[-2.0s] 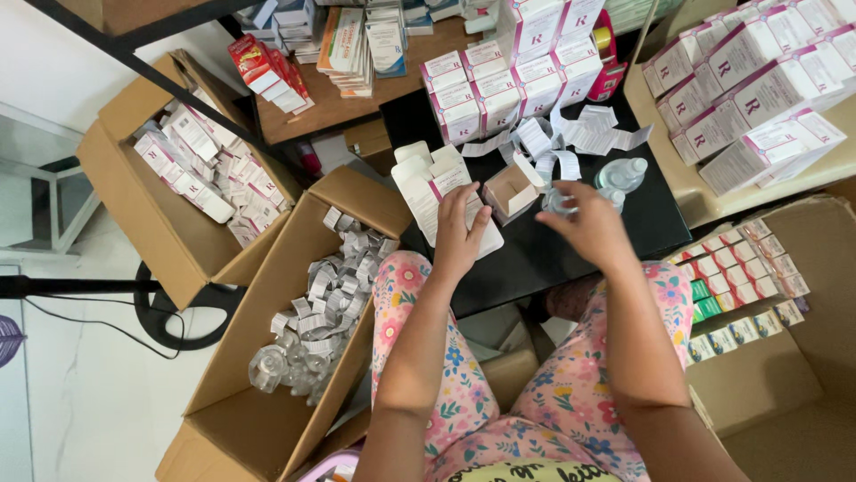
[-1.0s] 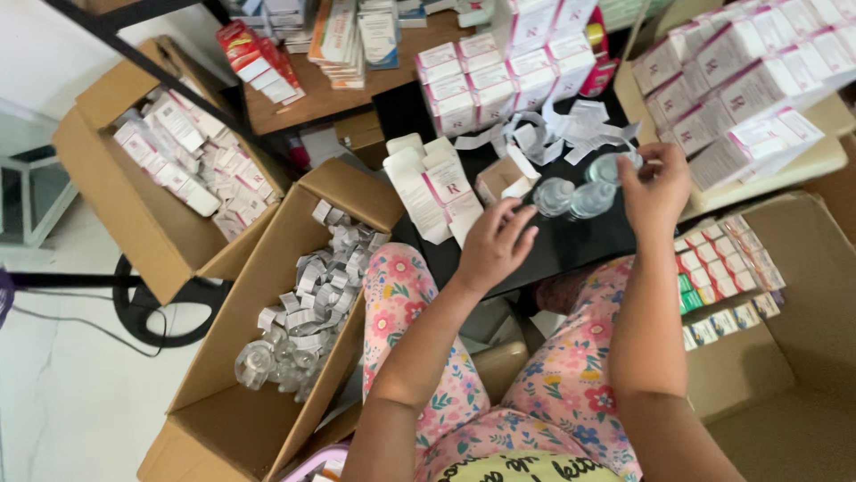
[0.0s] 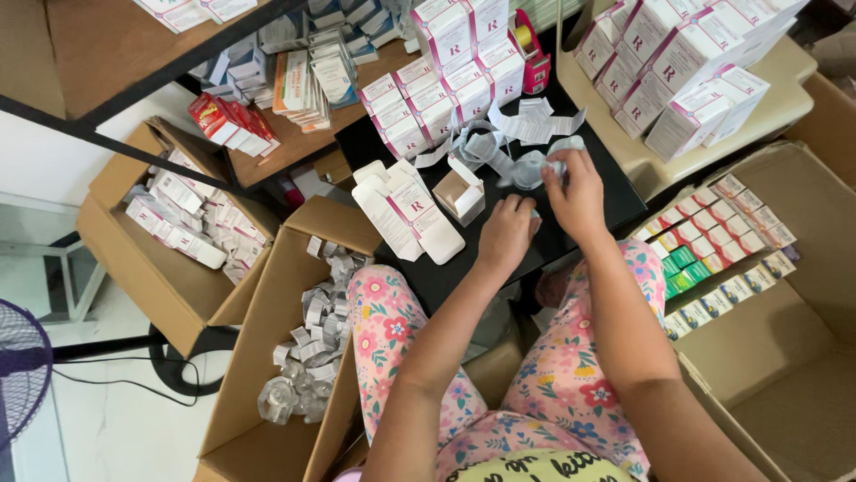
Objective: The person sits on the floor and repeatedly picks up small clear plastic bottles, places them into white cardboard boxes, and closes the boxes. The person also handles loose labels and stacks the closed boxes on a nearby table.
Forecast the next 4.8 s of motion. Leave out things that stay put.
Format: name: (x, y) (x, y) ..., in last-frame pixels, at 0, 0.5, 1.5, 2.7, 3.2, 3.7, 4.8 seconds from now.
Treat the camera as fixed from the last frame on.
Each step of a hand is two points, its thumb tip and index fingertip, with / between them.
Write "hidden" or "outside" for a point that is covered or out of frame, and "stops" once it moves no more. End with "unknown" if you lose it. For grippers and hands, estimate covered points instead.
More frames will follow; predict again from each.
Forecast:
white and pink medicine box: (460, 193) (460, 193) (438, 192) (464, 221) (469, 223) (473, 231) (479, 221)
small clear plastic bottle: (531, 214) (520, 219) (524, 217) (473, 222) (472, 221) (478, 229) (491, 215)
white paper label strip: (551, 166) (522, 233) hidden hidden hidden hidden hidden
left hand: (538, 222)/(533, 202) (519, 243)/(499, 200) (476, 221)/(454, 202) (474, 240)/(461, 230) (479, 245)/(459, 215) (482, 251)/(461, 215) (491, 247)/(458, 206)
right hand: (544, 173)/(550, 162) (538, 225)/(537, 205) (516, 238)/(537, 203) (493, 237)/(462, 206) (485, 243)/(459, 205) (499, 246)/(463, 217) (501, 219)/(485, 194)

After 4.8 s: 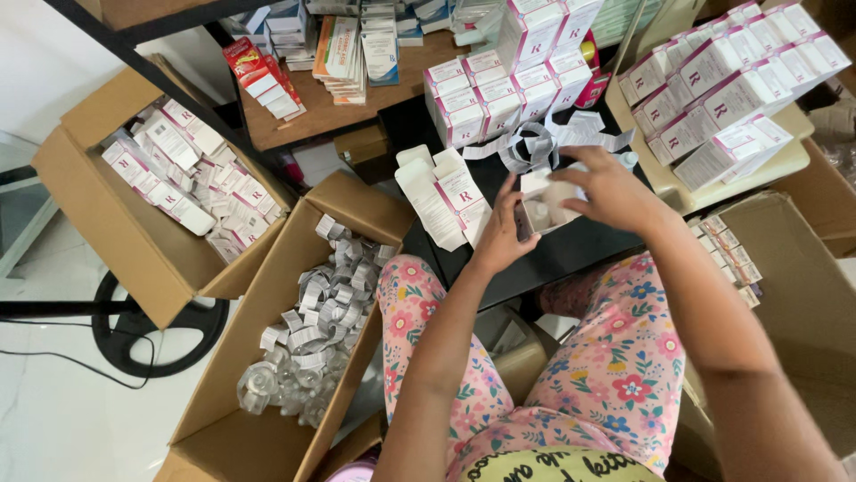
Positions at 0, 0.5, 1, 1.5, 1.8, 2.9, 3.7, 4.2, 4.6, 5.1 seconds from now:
white and pink medicine box: (543, 208) (533, 204) (531, 199) (496, 150) (447, 46) (481, 32) stops
white and pink medicine box: (453, 195) (453, 195) (453, 195) (453, 195) (453, 195) (453, 197) (454, 195) (525, 199) (527, 228) (518, 239)
left hand: (542, 237)/(519, 190) (544, 221)/(521, 191) (545, 222)/(515, 185) (515, 170)/(479, 141) (479, 58)/(435, 42) (421, 181)/(398, 168) (469, 204)/(427, 170) (508, 238)/(471, 170) (523, 245)/(522, 204) (519, 244)/(502, 194)
right hand: (566, 208)/(554, 180) (548, 202)/(552, 183) (536, 210)/(538, 200) (579, 189)/(588, 172) (577, 185)/(582, 171) (524, 208)/(530, 203) (502, 234)/(496, 209) (532, 214)/(546, 185) (578, 192)/(573, 176) (551, 224)/(547, 214)

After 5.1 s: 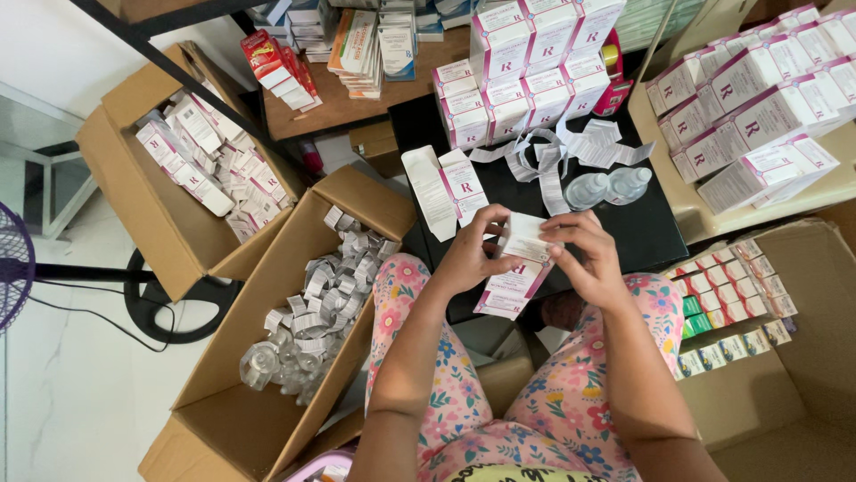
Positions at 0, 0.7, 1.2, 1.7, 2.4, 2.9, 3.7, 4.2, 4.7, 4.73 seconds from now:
white and pink medicine box: (520, 257) (519, 233) (526, 228) (526, 224) (547, 229) stops
small clear plastic bottle: (586, 190) (586, 190) (586, 190) (586, 190) (586, 190) (619, 184) (630, 222) (622, 213) (614, 213) (615, 212)
white paper label strip: (551, 187) (551, 187) (551, 187) (551, 187) (683, 189) (714, 212) (669, 222) hidden hidden hidden
left hand: (520, 262)/(506, 211) (481, 216)/(503, 218) (529, 251)/(507, 203) (530, 252)/(506, 217) (623, 262)/(628, 242) (636, 194)/(615, 171) (647, 240)/(611, 199) (626, 249)/(594, 207) (632, 281)/(610, 233) (635, 287)/(618, 239)
right hand: (551, 247)/(548, 237) (538, 262)/(543, 215) (556, 244)/(558, 214) (561, 211)/(557, 195) (701, 196)/(719, 183) (729, 197)/(733, 199) (655, 232)/(653, 217) (618, 240)/(634, 217) (606, 231)/(637, 206) (607, 232)/(636, 208)

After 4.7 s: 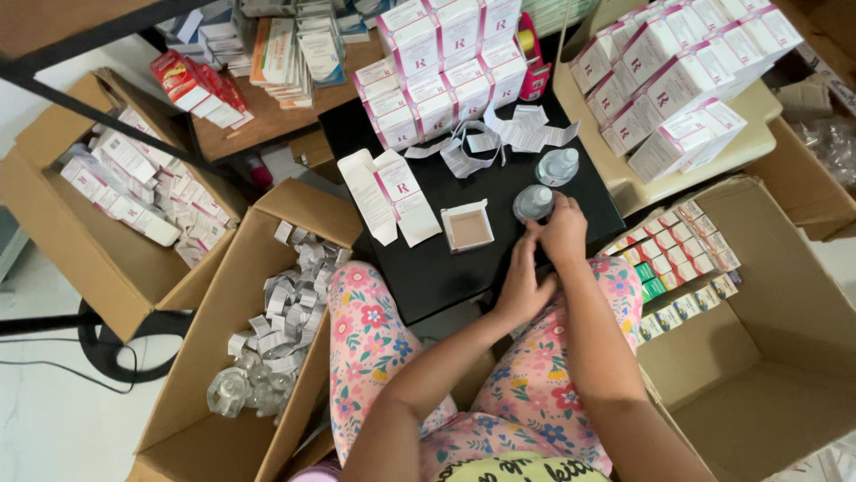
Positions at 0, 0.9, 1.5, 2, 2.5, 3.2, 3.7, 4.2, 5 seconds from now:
white and pink medicine box: (467, 226) (473, 232) (480, 239) (488, 237) (482, 233) (488, 235) (483, 237) (478, 237) (473, 237)
small clear plastic bottle: (534, 202) (494, 226) (486, 237) (489, 232) hidden hidden hidden (476, 240) hidden
left hand: (553, 274)/(531, 229) (475, 259)/(447, 230) (478, 264)/(455, 242) (481, 270)/(459, 240) (484, 273)/(455, 230) (482, 268)/(466, 238) (476, 264)/(468, 237) (474, 261)/(453, 239) (474, 261)/(451, 239)
right hand: (528, 222)/(552, 197) (480, 247)/(505, 232) (477, 261)/(497, 233) (480, 263)/(496, 226) (488, 243)/(488, 219) (506, 234)/(502, 226) (498, 226)/(504, 196) (491, 241)/(494, 228) (475, 247)/(467, 234)

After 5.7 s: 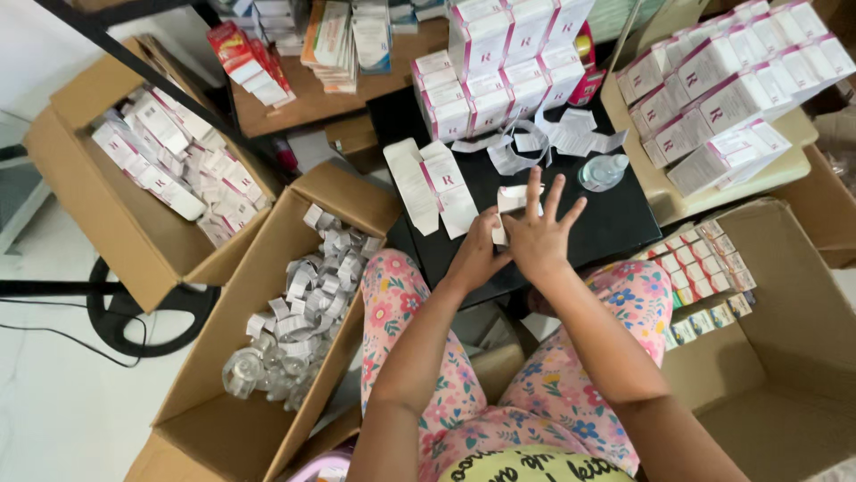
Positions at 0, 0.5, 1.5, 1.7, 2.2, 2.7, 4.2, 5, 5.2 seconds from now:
white and pink medicine box: (514, 214) (514, 213) (530, 218) (531, 215) (531, 212) (526, 215) (450, 40) (444, 30) (444, 30)
white and pink medicine box: (429, 186) (429, 186) (429, 186) (429, 186) (429, 186) (429, 186) (429, 186) (434, 174) (445, 195)
left hand: (516, 250)/(498, 221) (512, 245)/(495, 217) (518, 243)/(511, 216) (518, 239)/(498, 212) (520, 241)/(514, 219) (514, 240)/(511, 221) (443, 73)/(408, 29) (468, 196)/(419, 153) (474, 207)/(426, 168)
right hand: (514, 227)/(513, 214) (511, 226)/(510, 213) (548, 212)/(550, 197) (545, 223)/(545, 215) (544, 233)/(540, 224) (544, 222)/(544, 210) (546, 218)/(545, 197) (563, 197)/(566, 185) (538, 204)/(534, 182)

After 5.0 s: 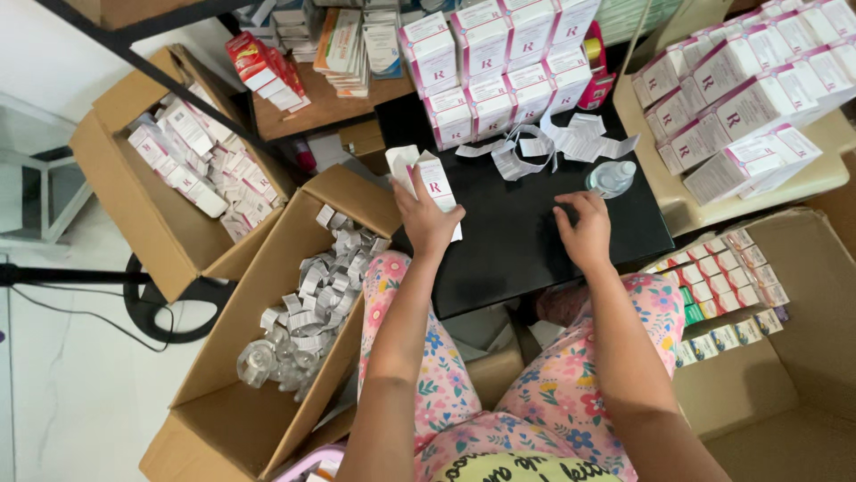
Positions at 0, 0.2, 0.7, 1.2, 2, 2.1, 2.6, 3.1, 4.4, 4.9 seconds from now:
white and pink medicine box: (428, 187) (438, 209) (435, 197) (445, 208) (445, 208) (445, 208) (445, 208) (445, 208) (482, 217) (495, 246)
small clear plastic bottle: (611, 178) (611, 178) (611, 178) (611, 178) (523, 235) (523, 235) (527, 232) (531, 206) stops
white paper label strip: (511, 163) (511, 163) (511, 163) (478, 210) (521, 195) (531, 195) (527, 209) hidden hidden hidden
left hand: (462, 208)/(414, 168) (467, 219)/(421, 182) (486, 223)/(466, 191) (472, 208)/(478, 196) (518, 187)/(513, 183) (520, 192)/(520, 186) (521, 255)/(516, 205) (533, 221)/(513, 193) (477, 253)/(447, 197) (494, 274)/(483, 228)
right hand: (554, 209)/(557, 198) (531, 217)/(526, 195) (517, 207)/(504, 187) (506, 235)/(503, 223) (529, 231)/(536, 211) (537, 213)/(549, 199) (536, 214)/(534, 206) (532, 230)/(544, 186) (488, 238)/(504, 203) (527, 215)/(527, 203)

